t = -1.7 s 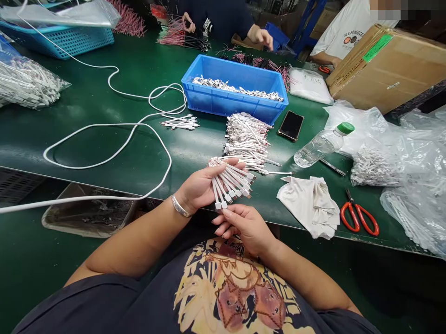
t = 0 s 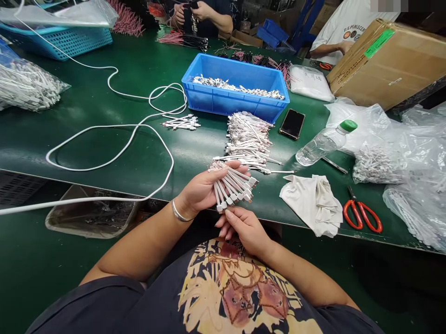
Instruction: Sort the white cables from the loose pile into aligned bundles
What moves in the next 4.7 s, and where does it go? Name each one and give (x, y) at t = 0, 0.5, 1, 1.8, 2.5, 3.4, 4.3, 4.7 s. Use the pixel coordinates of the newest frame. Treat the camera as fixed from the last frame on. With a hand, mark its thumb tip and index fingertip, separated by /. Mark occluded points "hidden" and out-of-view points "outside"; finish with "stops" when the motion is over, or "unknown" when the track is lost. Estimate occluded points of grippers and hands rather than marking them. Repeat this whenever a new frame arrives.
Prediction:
bundle of short white cables: (231, 186) (234, 188) (231, 188) (235, 169) (235, 201) (233, 211) stops
left hand: (227, 170)/(239, 164) (231, 172)/(242, 166) (231, 173)/(241, 168) (241, 170)/(253, 165) (241, 259)/(259, 229) (233, 218)/(231, 235) (238, 223)/(239, 227) (239, 223)/(240, 231)
right hand: (226, 211)/(219, 224) (229, 212)/(221, 224) (229, 211)/(221, 224) (234, 219)/(217, 226) (230, 233)/(219, 216) (227, 232)/(218, 239) (228, 234)/(219, 238) (229, 235)/(220, 237)

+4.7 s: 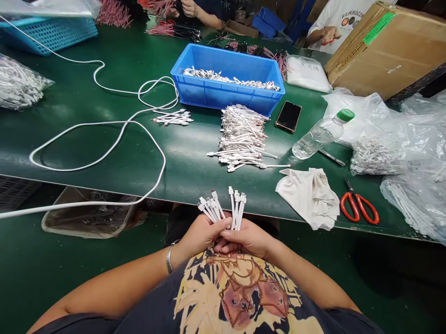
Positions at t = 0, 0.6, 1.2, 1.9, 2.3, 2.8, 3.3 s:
left hand: (232, 220)/(234, 228) (235, 221)/(241, 223) (236, 224)/(237, 231) (240, 223)/(243, 224) (236, 221)/(236, 225) (231, 221)/(236, 226) (228, 223)/(226, 233)
right hand: (222, 233)/(214, 235) (225, 233)/(214, 234) (224, 236)/(217, 239) (225, 235)/(218, 236) (228, 236)/(219, 240) (234, 236)/(214, 235) (224, 235)/(213, 235)

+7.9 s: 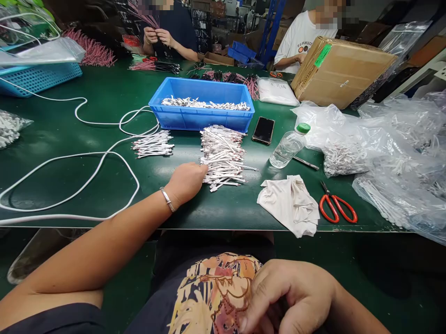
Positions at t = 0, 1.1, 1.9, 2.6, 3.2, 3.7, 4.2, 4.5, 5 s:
bundle of short white cables: hidden (213, 170) (197, 164) (210, 188) (216, 200) (216, 198) (218, 211) (208, 222) (211, 239)
left hand: (201, 174)/(201, 177) (227, 168)/(227, 170) (206, 158)/(208, 164) (224, 188)/(224, 186) (227, 199)/(233, 192) (233, 201)/(233, 188) (232, 220)/(238, 202) (222, 235)/(236, 225) (218, 254)/(227, 233)

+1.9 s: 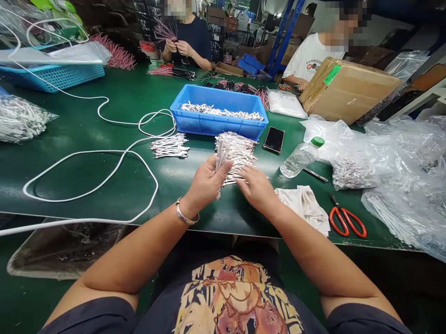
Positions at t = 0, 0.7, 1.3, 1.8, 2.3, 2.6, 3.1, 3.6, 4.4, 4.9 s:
bundle of short white cables: (222, 167) (232, 190) (236, 202) (237, 200) (235, 213) (229, 223) (230, 240) (225, 239) (227, 236) (227, 236)
left hand: (232, 162)/(230, 167) (244, 191)/(243, 190) (249, 202)/(255, 196) (254, 204)/(254, 192) (252, 222)/(258, 206) (246, 236)/(259, 228) (239, 255)/(245, 235) (229, 243)/(226, 249) (224, 243)/(226, 250) (224, 243)/(227, 248)
right hand: (235, 182)/(235, 172) (220, 199)/(227, 167) (224, 203)/(214, 199) unknown

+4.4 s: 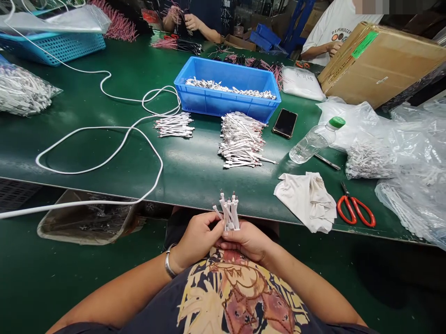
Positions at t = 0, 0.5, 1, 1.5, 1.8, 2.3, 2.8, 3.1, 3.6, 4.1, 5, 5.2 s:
bundle of short white cables: (229, 215) (229, 215) (230, 217) (227, 218) (227, 220) (227, 221) (226, 221) (226, 223) (226, 223) (227, 226) stops
left hand: (226, 222)/(228, 228) (226, 222)/(228, 226) (224, 224)/(226, 226) (229, 222)/(227, 225) (226, 220)/(228, 230) (227, 219)/(229, 228) (234, 222)/(231, 228) (236, 223)/(235, 234) (237, 224)/(235, 233) (238, 226)/(245, 218) (240, 211)/(246, 202) (239, 230)/(245, 202)
right hand: (222, 236)/(218, 228) (226, 227)/(217, 233) (228, 220)/(215, 229) (222, 236)/(216, 235) (227, 221)/(217, 229) (225, 238)/(217, 235) (225, 237)/(217, 237) (224, 239)/(215, 240) (220, 238)/(216, 244) (217, 242)/(217, 253) (218, 242)/(217, 251) (220, 245)/(215, 250)

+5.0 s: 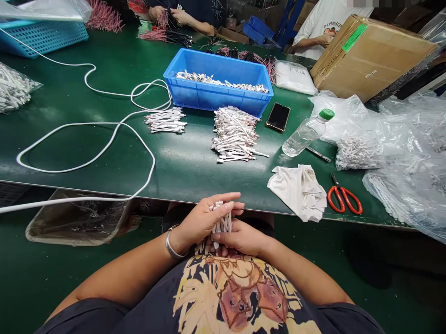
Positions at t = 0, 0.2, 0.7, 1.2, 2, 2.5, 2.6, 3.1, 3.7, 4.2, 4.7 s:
bundle of short white cables: (222, 221) (221, 220) (220, 175) (225, 180) (226, 174) (229, 171) (224, 173) (217, 174) (211, 178) stops
left hand: (233, 204)/(239, 195) (232, 221)/(238, 195) (233, 177)/(242, 176) (237, 181)/(248, 178) (241, 178)/(249, 170) (243, 171)/(247, 171) (236, 163)/(239, 164) (221, 160)/(228, 157) (219, 167)/(222, 164) stops
right hand: (212, 235)/(212, 244) (214, 237)/(209, 243) (228, 199)/(226, 182) (228, 186)/(227, 184) (232, 185)/(231, 181) (235, 184)/(232, 182) (236, 187)/(234, 182) (233, 185)/(229, 191) (235, 180)/(230, 187) (231, 180)/(229, 180) (232, 175)/(229, 181)

